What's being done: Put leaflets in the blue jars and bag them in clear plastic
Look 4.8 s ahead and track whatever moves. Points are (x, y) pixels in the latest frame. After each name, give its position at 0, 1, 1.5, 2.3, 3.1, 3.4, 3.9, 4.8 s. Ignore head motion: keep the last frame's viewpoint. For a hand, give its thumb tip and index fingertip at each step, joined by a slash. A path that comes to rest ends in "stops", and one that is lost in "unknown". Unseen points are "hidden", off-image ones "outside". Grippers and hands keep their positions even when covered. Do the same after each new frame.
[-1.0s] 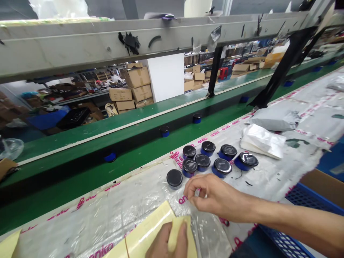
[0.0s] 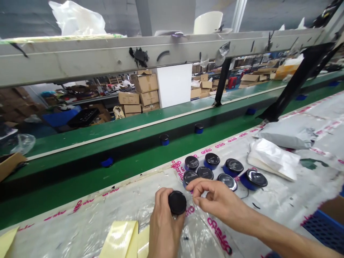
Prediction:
right hand: (199, 202)/(199, 206) (188, 208)/(183, 211) (187, 207)/(182, 210) (181, 206)/(182, 209) (187, 210)/(184, 214) (184, 208)/(183, 214) (185, 207)/(183, 212) (185, 205)/(183, 210)

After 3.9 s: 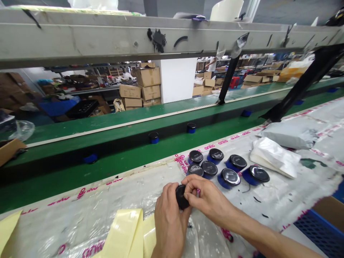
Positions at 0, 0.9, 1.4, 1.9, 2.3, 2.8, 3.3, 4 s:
blue jar with black lid: (183, 196) (183, 196) (183, 196) (182, 195) (178, 193) (175, 181) (179, 179) (179, 179)
blue jar with black lid: (191, 128) (191, 128) (191, 128) (191, 128) (191, 128) (191, 128) (191, 128) (172, 130)
blue jar with black lid: (90, 157) (90, 157) (90, 157) (90, 157) (90, 157) (90, 157) (90, 157) (67, 162)
left hand: (187, 201)/(180, 186) (186, 201)/(180, 185) (186, 201)/(179, 185) (185, 198)/(178, 184) (185, 194)/(173, 181) (182, 187)/(173, 173) (141, 176)/(134, 163) (76, 162)/(72, 156)
right hand: (191, 197)/(189, 201) (190, 195)/(188, 199) (185, 193)/(188, 198) (185, 189)/(185, 185) (189, 189)/(185, 183) (219, 201)/(213, 202) unknown

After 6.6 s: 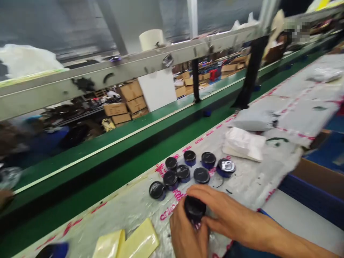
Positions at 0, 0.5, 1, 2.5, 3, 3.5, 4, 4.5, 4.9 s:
yellow sticker backing strip: (127, 244) outside outside outside (132, 255) (135, 241) (139, 229) stops
left hand: (193, 220)/(181, 200) (107, 257)/(87, 248) outside/(109, 253) unknown
right hand: (206, 222)/(185, 198) (170, 241)/(155, 232) (129, 257)/(119, 243) (161, 256)/(156, 255) (179, 221)/(175, 225) (197, 195)/(199, 201) (199, 202)/(203, 209) (201, 209)/(201, 214) (203, 211)/(201, 215)

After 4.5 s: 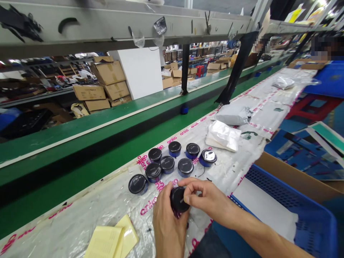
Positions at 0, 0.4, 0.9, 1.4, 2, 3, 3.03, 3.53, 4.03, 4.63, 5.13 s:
blue jar with black lid: (180, 200) (181, 200) (180, 200) (180, 200) (181, 198) (110, 198) (107, 192) hidden hidden hidden hidden
left hand: (181, 201)/(170, 184) (181, 203)/(168, 184) (181, 203)/(169, 183) (181, 203)/(170, 184) (180, 203)/(170, 184) (117, 202)/(100, 187) (117, 202)/(100, 187) unknown
right hand: (188, 199)/(188, 204) (189, 201)/(188, 205) (189, 201)/(187, 205) (190, 202)/(187, 205) (184, 196)/(187, 199) (186, 188)/(182, 194) (188, 185)/(184, 191) (219, 136)/(217, 135) (220, 134)/(223, 140) (231, 128)/(230, 132) (251, 117)/(243, 121)

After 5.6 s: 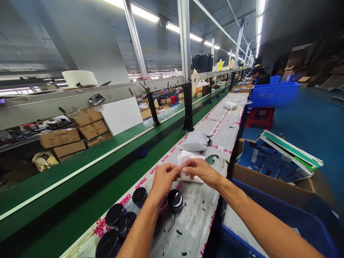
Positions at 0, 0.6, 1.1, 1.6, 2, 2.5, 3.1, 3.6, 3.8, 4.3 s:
blue jar with black lid: (175, 200) (175, 200) (175, 200) (175, 200) (179, 207) (179, 204) (175, 181) (166, 171) stops
clear plastic bag: (181, 172) (172, 186) (173, 191) (170, 196) (172, 201) (178, 199) (174, 179) (166, 170) stops
left hand: (182, 166)/(181, 172) (164, 196)/(167, 198) (166, 204)/(168, 203) (169, 209)/(170, 199) (174, 222)/(172, 208) (166, 207)/(168, 206) (159, 179)/(160, 191) (154, 169)/(156, 179) (156, 165)/(154, 173) (183, 179)/(183, 174)
right hand: (182, 169)/(184, 170) (183, 189)/(181, 192) (187, 195)/(184, 198) (188, 199)/(187, 199) (191, 206)/(192, 206) (191, 209)/(193, 212) (185, 168)/(185, 171) (179, 162)/(182, 168) (183, 175)/(183, 177) (185, 170)/(186, 173)

